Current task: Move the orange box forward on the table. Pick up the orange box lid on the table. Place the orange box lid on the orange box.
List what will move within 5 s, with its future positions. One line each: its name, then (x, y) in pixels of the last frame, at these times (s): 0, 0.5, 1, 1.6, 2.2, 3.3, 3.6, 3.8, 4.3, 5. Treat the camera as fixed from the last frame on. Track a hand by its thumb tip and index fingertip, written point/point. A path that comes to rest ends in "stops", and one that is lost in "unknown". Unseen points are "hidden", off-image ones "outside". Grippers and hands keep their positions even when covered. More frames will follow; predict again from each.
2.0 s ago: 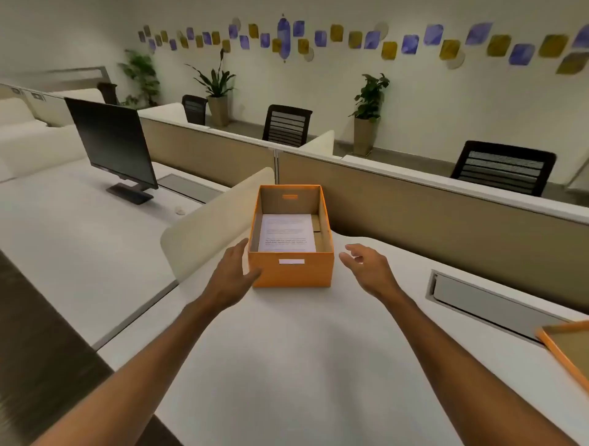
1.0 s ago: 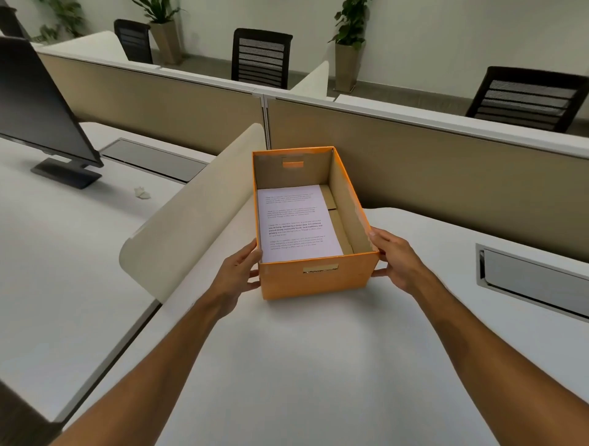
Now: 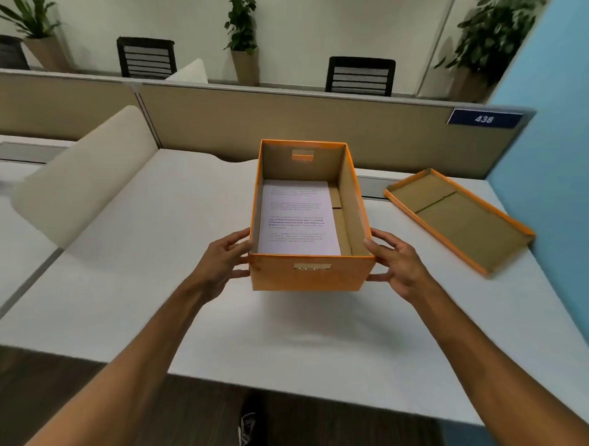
orange cardboard box: (306, 219) (331, 261) (329, 278) (311, 272) stops
orange box lid: (458, 220) (458, 220) (458, 220) (458, 220) (458, 220) (463, 199) (480, 168) (505, 182) (485, 169) (370, 197)
left hand: (257, 237)/(255, 228) (276, 288)/(275, 273) (264, 311)/(264, 293) (348, 283)/(339, 254) (481, 249)/(464, 238) (489, 223)/(479, 223) (523, 185)/(511, 190) (512, 197)/(493, 202) (441, 232)/(427, 228) (320, 234)/(308, 224)
right hand: (364, 241)/(367, 229) (392, 305)/(397, 289) (387, 329)/(394, 312) (439, 310)/(439, 299) (510, 268)/(509, 261) (487, 244)/(492, 231) (534, 198)/(540, 195) (574, 189)/(581, 190) outside (451, 258)/(452, 250)

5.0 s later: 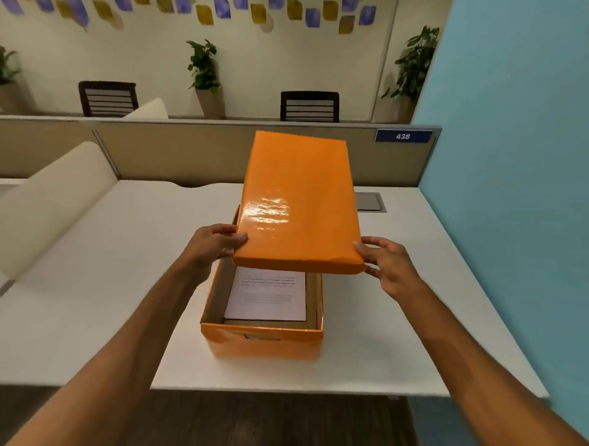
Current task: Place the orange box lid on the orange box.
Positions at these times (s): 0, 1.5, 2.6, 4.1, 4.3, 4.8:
orange cardboard box: (267, 299) (267, 299) (267, 299) (267, 299) (273, 352) (264, 322)
orange box lid: (299, 202) (275, 262) (278, 279) (276, 268) (275, 267) (259, 241)
left hand: (247, 232)/(241, 226) (211, 298)/(211, 294) (236, 207)/(233, 208) (218, 268)/(219, 266) (221, 275)/(217, 267) (209, 256)/(203, 247)
right hand: (356, 243)/(362, 238) (320, 308)/(326, 299) (312, 212)/(320, 206) (314, 266)/(323, 262) (311, 273)/(321, 267) (290, 248)/(303, 239)

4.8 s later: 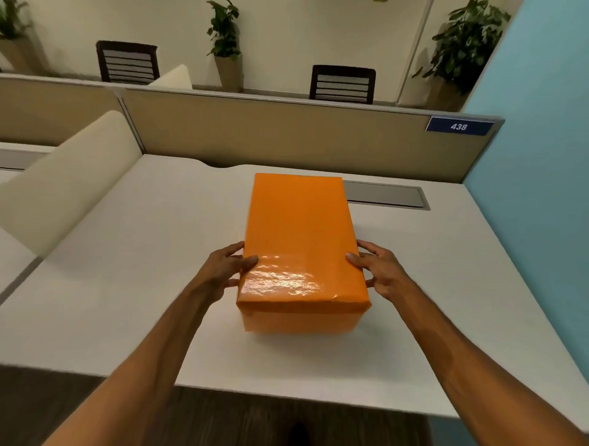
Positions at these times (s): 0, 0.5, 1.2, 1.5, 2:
orange cardboard box: (300, 322) (233, 287) (138, 234) (133, 223) (130, 214)
orange box lid: (301, 237) (230, 206) (143, 168) (139, 161) (139, 155)
left hand: (257, 255)/(246, 243) (181, 223)/(177, 214) (97, 175)/(97, 174) (96, 170)/(97, 169) (96, 160)/(98, 161)
right hand: (346, 253)/(356, 241) (273, 219)/(283, 208) (176, 179)/(193, 176) (165, 171)/(184, 168) (164, 164)/(182, 162)

